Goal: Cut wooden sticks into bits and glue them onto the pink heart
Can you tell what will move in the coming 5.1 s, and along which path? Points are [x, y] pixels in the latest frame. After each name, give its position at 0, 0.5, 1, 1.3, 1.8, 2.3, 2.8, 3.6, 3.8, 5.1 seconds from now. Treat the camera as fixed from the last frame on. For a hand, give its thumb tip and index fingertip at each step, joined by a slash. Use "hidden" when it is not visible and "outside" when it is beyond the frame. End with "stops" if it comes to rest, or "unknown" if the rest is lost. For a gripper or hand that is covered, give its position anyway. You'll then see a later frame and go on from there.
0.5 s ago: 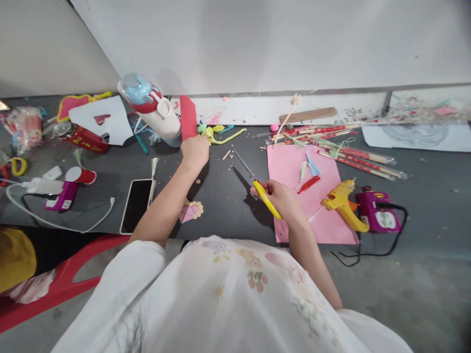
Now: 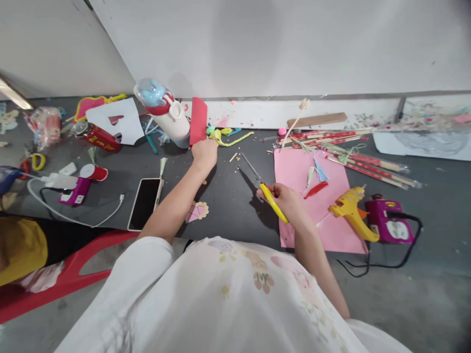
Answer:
scissors with yellow and red handles: [264, 187] [264, 187] [266, 187] [264, 187] [268, 187] [270, 186] [269, 186] [269, 187] [269, 187] [274, 185]
thin wooden stick: hidden hidden [232, 166] [231, 165] [232, 164] [232, 163] [233, 162] [235, 160] [234, 156] [236, 150]
right hand: [257, 191]/[269, 199] [256, 191]/[269, 199] [258, 191]/[271, 199] [256, 191]/[270, 199] [260, 190]/[272, 199] [262, 189]/[274, 198] [262, 189]/[274, 198] [262, 190]/[274, 199] [262, 190]/[274, 199] [267, 189]/[278, 198]

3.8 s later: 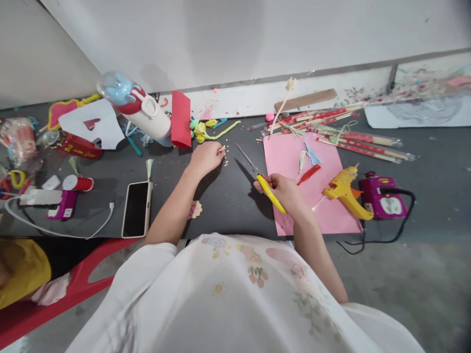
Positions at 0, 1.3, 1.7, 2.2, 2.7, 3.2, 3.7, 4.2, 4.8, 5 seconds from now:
scissors with yellow and red handles: [261, 178] [265, 176] [268, 175] [267, 177] [266, 178] [265, 178] [264, 178] [265, 174] [262, 146] [263, 141]
thin wooden stick: [222, 150] [224, 143] [223, 143] [227, 143] [220, 154] [220, 151] [221, 148] [221, 144] [222, 164] [228, 170]
left hand: [223, 153]/[222, 156] [225, 146]/[225, 147] [223, 145]/[223, 147] [227, 145]/[225, 148] [222, 157]/[219, 161] [224, 138]/[224, 140] [226, 139]/[226, 142] [231, 146]/[229, 146] [240, 166]/[238, 164] [238, 169]/[238, 167]
right hand: [253, 182]/[267, 190] [258, 181]/[270, 188] [260, 180]/[273, 188] [258, 181]/[272, 189] [258, 182]/[270, 189] [257, 183]/[270, 190] [256, 181]/[270, 189] [255, 183]/[266, 182] [244, 166]/[254, 164] [243, 166]/[253, 161]

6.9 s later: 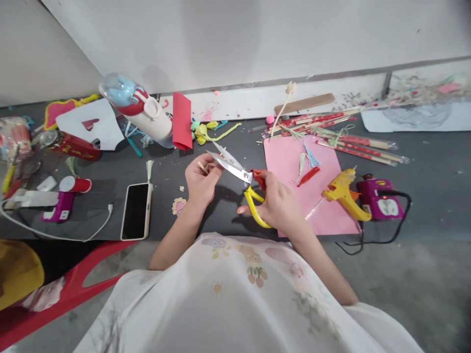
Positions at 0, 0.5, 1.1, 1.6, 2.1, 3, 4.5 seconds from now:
left hand: [224, 163]/[220, 160] [224, 163]/[221, 162] [227, 164]/[223, 162] [225, 164]/[222, 163] [226, 168]/[223, 164] [231, 165]/[220, 173] [221, 168]/[220, 164]

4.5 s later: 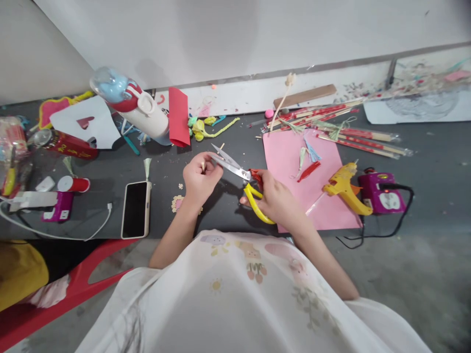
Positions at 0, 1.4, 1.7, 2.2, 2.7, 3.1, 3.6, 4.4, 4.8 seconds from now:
scissors with yellow and red handles: [246, 176] [267, 165] [292, 159] [293, 153] [291, 152] [291, 154] stops
thin wooden stick: [205, 167] [206, 162] [205, 164] [202, 169] [212, 169] [221, 166] [214, 176] stops
left hand: [219, 165]/[218, 161] [223, 161]/[220, 162] [221, 164]/[219, 165] [217, 168]/[215, 169] [217, 175]/[218, 174] [221, 172]/[223, 167] [208, 165]/[208, 159] [241, 186]/[238, 181] [246, 194]/[242, 189]
right hand: [240, 197]/[252, 176] [261, 178]/[275, 173] [288, 170]/[303, 167] [289, 163]/[306, 159] [292, 161]/[307, 160] [287, 172]/[287, 180] [265, 187]/[272, 200] [336, 194]/[357, 191] [338, 192]/[354, 187]

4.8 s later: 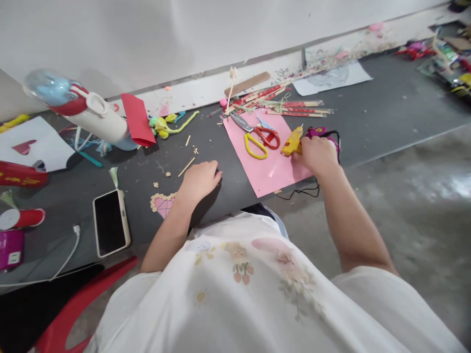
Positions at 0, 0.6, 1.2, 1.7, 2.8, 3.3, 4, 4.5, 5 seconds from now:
yellow hot glue gun: [294, 143] [265, 152] [228, 163] [229, 162] [226, 163] [224, 165] [234, 158] [234, 153] [234, 150]
pink paper heart with wooden trim: [163, 205] [163, 205] [141, 213] [150, 202] [156, 203] [160, 202] [157, 198] stops
left hand: [219, 173]/[216, 171] [218, 190]/[217, 193] [178, 204]/[182, 203] [170, 199]/[175, 195] [180, 208]/[185, 203] [180, 207]/[184, 202] [188, 191]/[193, 189] [194, 160]/[195, 164] [195, 154]/[197, 159]

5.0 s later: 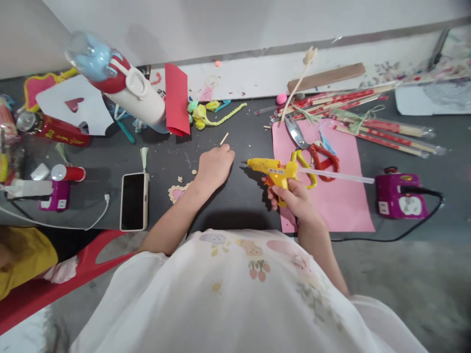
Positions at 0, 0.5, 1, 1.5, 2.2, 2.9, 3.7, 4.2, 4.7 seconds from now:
yellow hot glue gun: [277, 172] [274, 173] [285, 172] [292, 177] [291, 183] [286, 185] [285, 185] [285, 184] [289, 184]
tiny wooden bit: hidden hidden [224, 153] [227, 166] [223, 164] [226, 166] [227, 166] [227, 166] [223, 162]
left hand: [229, 157]/[229, 162] [229, 159]/[233, 162] [231, 155]/[233, 155] [228, 166]/[224, 166] [226, 166]/[222, 166] [226, 168]/[223, 166] [227, 169]/[225, 167] [227, 168]/[225, 166] [224, 165]/[221, 163]
right hand: [271, 186]/[267, 186] [269, 188]/[265, 186] [280, 188]/[271, 186] [284, 197]/[272, 192] [286, 203]/[269, 196] [280, 208]/[265, 205] [279, 207]/[265, 206] [279, 206]/[266, 205] [282, 203]/[267, 197]

